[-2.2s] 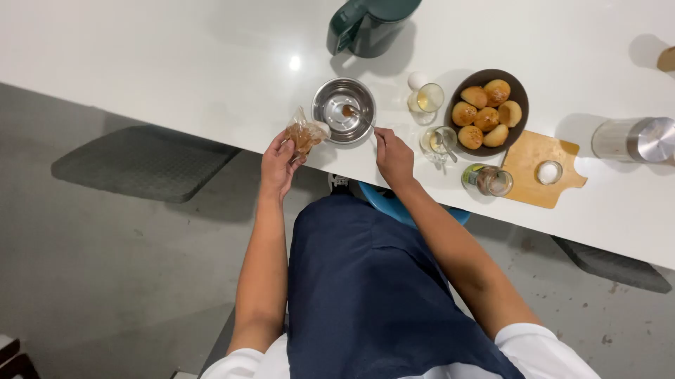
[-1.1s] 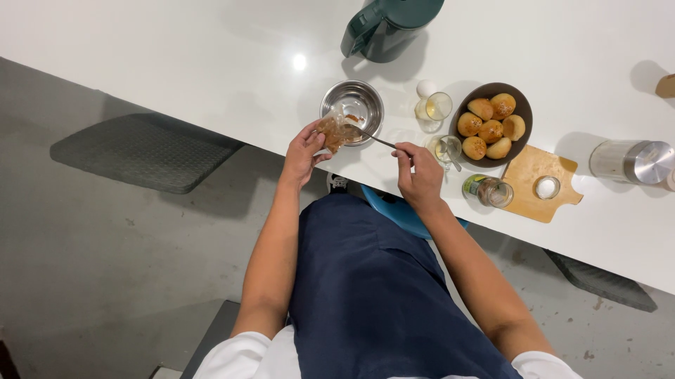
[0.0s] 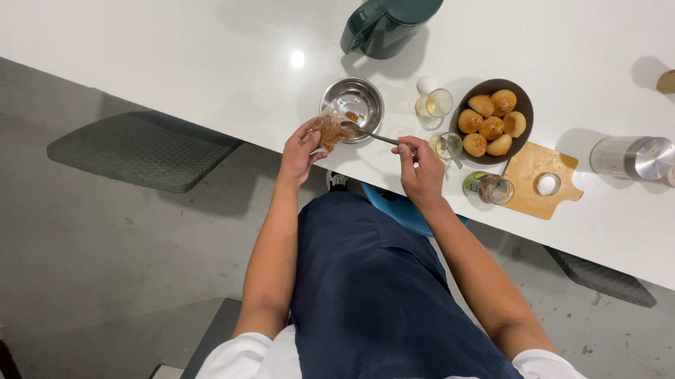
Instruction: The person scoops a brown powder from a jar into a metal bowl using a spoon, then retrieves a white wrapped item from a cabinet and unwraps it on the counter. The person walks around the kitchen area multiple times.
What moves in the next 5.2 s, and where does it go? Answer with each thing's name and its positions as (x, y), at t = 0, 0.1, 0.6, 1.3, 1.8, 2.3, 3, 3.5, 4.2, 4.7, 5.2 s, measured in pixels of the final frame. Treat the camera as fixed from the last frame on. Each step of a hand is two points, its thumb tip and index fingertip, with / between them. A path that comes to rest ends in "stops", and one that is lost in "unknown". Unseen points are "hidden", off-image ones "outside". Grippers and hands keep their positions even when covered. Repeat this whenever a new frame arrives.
clear plastic bag of brown powder: (332, 127) (330, 127) (321, 127) (299, 137) (353, 145) (474, 186) (522, 190) (512, 188) (505, 189) hidden hidden
metal spoon: (374, 136) (376, 135) (391, 124) (375, 119) (370, 126) stops
small glass jar with green label: (488, 187) (488, 187) (488, 187) (488, 187) (488, 187) (488, 187) (488, 187) (488, 187) (500, 190) (494, 201) (500, 198)
small white jar lid: (547, 184) (547, 184) (547, 184) (547, 184) (547, 184) (547, 184) (547, 184) (547, 184) (541, 186) (509, 195) (515, 195)
left hand: (319, 132)/(319, 119) (318, 131)/(318, 119) (307, 132)/(308, 120) (286, 145)/(286, 131) (336, 151)/(338, 137) (461, 185)/(463, 173) (517, 195)/(518, 183) (506, 203)/(511, 191) (503, 215)/(504, 201) (496, 222)/(483, 195) (504, 201)/(497, 178)
right hand: (402, 145)/(402, 139) (405, 145)/(404, 138) (422, 137)/(421, 132) (389, 138)/(390, 133) (381, 145)/(402, 131) (478, 201)/(491, 187) (525, 203)/(524, 198) (515, 201)/(514, 194) (533, 201)/(551, 177) (501, 212)/(507, 186) (502, 207)/(514, 182)

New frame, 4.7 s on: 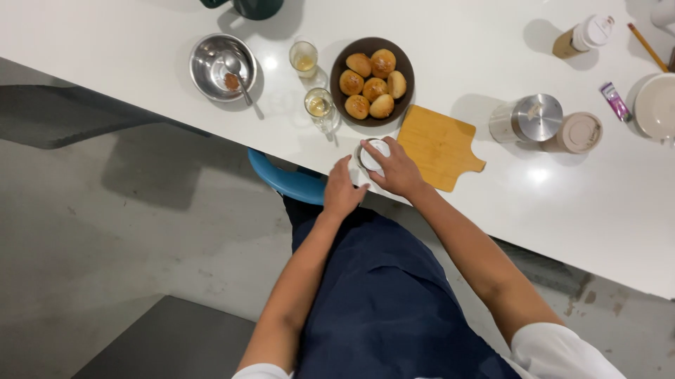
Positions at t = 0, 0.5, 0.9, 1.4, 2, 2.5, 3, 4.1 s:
small glass jar with green label: (365, 163) (370, 160) (390, 206) (455, 185) (453, 232) (482, 210) (556, 190) (597, 174)
small white jar lid: (374, 154) (378, 153) (433, 207) (501, 182) (519, 225) (529, 216) (580, 191) (628, 174)
left hand: (367, 185)/(349, 155) (382, 166)/(374, 141) (384, 227)/(404, 186) (447, 223)/(479, 189) (454, 228)/(496, 209) (487, 237)/(513, 190) (431, 170)/(427, 153) (374, 169)/(366, 156)
right hand: (368, 173)/(365, 141) (365, 165)/(378, 139) (423, 235)/(418, 220) (481, 184)/(488, 177) (496, 238)/(502, 234) (505, 212)/(535, 195) (563, 188)/(590, 187) (507, 121)/(562, 102)

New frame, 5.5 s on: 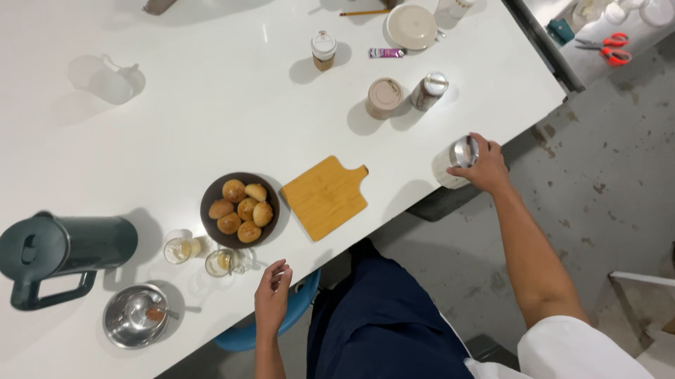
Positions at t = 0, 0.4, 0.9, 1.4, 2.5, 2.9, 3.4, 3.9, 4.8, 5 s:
metal spoon: (163, 310) (163, 310) (163, 310) (163, 310) (163, 310) (155, 310) (133, 322) outside outside (127, 371)
glass canister with steel lid: (458, 161) (476, 104) (482, 59) (482, 59) hidden hidden hidden hidden hidden hidden
plastic tub of golden-brown powder: (383, 100) (383, 100) (383, 100) (346, 138) outside outside (126, 378) (121, 370) (123, 370) (128, 365)
round beige tub lid: (385, 95) (385, 95) (385, 95) (348, 129) (206, 331) (165, 345) stops
left hand: (288, 271)/(284, 261) (325, 208)/(318, 205) (329, 193)/(322, 194) (339, 211)/(301, 196) outside outside outside outside outside outside
right hand: (448, 173)/(473, 133) (458, 104)/(487, 90) (440, 40)/(461, 17) (345, 152)/(330, 115) (219, 344)/(219, 319) (165, 330)/(181, 317) (127, 336)/(135, 329) outside/(91, 375) outside (106, 374)/(111, 368)

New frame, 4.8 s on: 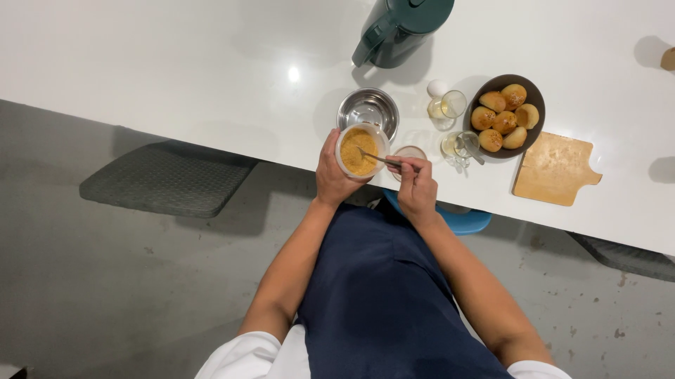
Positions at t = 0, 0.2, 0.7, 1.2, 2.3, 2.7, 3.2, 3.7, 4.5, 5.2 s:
metal spoon: (380, 159) (389, 159) (388, 151) (403, 125) (378, 124) (378, 124) (378, 124) (378, 124) (378, 124) hidden
plastic tub of golden-brown powder: (361, 152) (364, 150) (359, 147) (330, 158) (360, 169) (395, 166) (421, 176) (526, 192) (631, 326) outside
round beige tub lid: (407, 160) (407, 160) (407, 160) (407, 160) (413, 166) (422, 167) (458, 180) (613, 219) outside outside
left hand: (376, 168)/(336, 134) (378, 168)/(340, 132) (375, 167)/(335, 130) (347, 176)/(307, 145) (372, 194)/(340, 152) (404, 191)/(381, 144) (422, 203)/(426, 149) (505, 229)/(553, 181) (640, 338)/(631, 312) outside/(674, 188)
right hand: (404, 162)/(405, 159) (415, 153)/(405, 149) (427, 144)/(410, 146) (428, 136)/(420, 131) (398, 178)/(429, 141) (402, 183)/(439, 156) (415, 204)/(429, 160) (515, 211)/(564, 182) (653, 347)/outside outside

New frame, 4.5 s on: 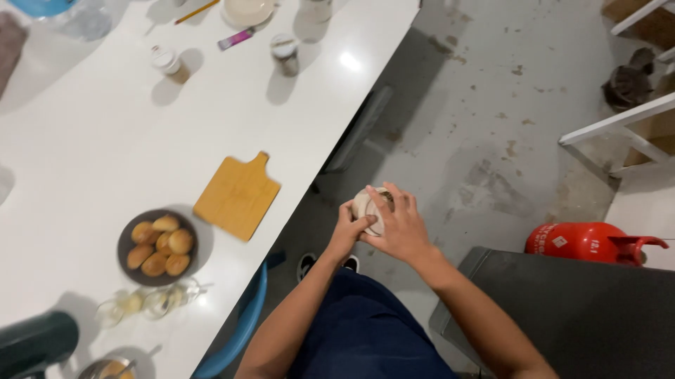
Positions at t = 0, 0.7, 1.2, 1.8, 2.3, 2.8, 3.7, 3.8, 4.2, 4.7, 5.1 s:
plastic tub of golden-brown powder: (366, 214) (316, 66) hidden hidden hidden hidden hidden hidden hidden hidden hidden
round beige tub lid: (373, 211) (318, 53) hidden hidden hidden hidden hidden hidden hidden hidden hidden
left hand: (372, 217)/(362, 198) (313, 62)/(313, 72) outside outside outside outside outside outside outside outside outside
right hand: (361, 233)/(370, 188) (508, 131)/(514, 128) (600, 85)/(615, 85) outside outside outside outside outside outside outside outside

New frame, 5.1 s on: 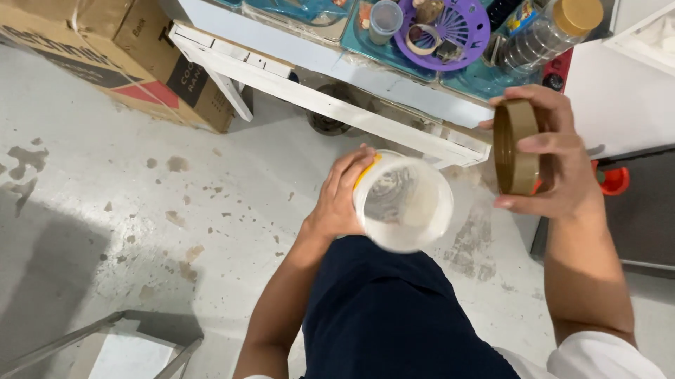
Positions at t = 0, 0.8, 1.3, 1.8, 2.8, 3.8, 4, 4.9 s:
clear plastic jar with yellow label: (401, 201) (432, 199) (407, 203) (480, 156) (508, 58) hidden hidden hidden
gold lid with yellow tape: (517, 147) (524, 194) (448, 190) (516, 138) (527, 33) hidden hidden hidden
left hand: (399, 219)/(371, 157) (422, 228)/(400, 162) (402, 236)/(420, 171) (484, 182)/(485, 128) (321, 150)/(277, 136) outside outside outside
right hand: (491, 211)/(512, 156) (484, 252)/(527, 182) (440, 235)/(424, 194) (488, 157)/(496, 122) (490, 55)/(515, 20) (137, 282)/(74, 255) (88, 323)/(16, 311) outside

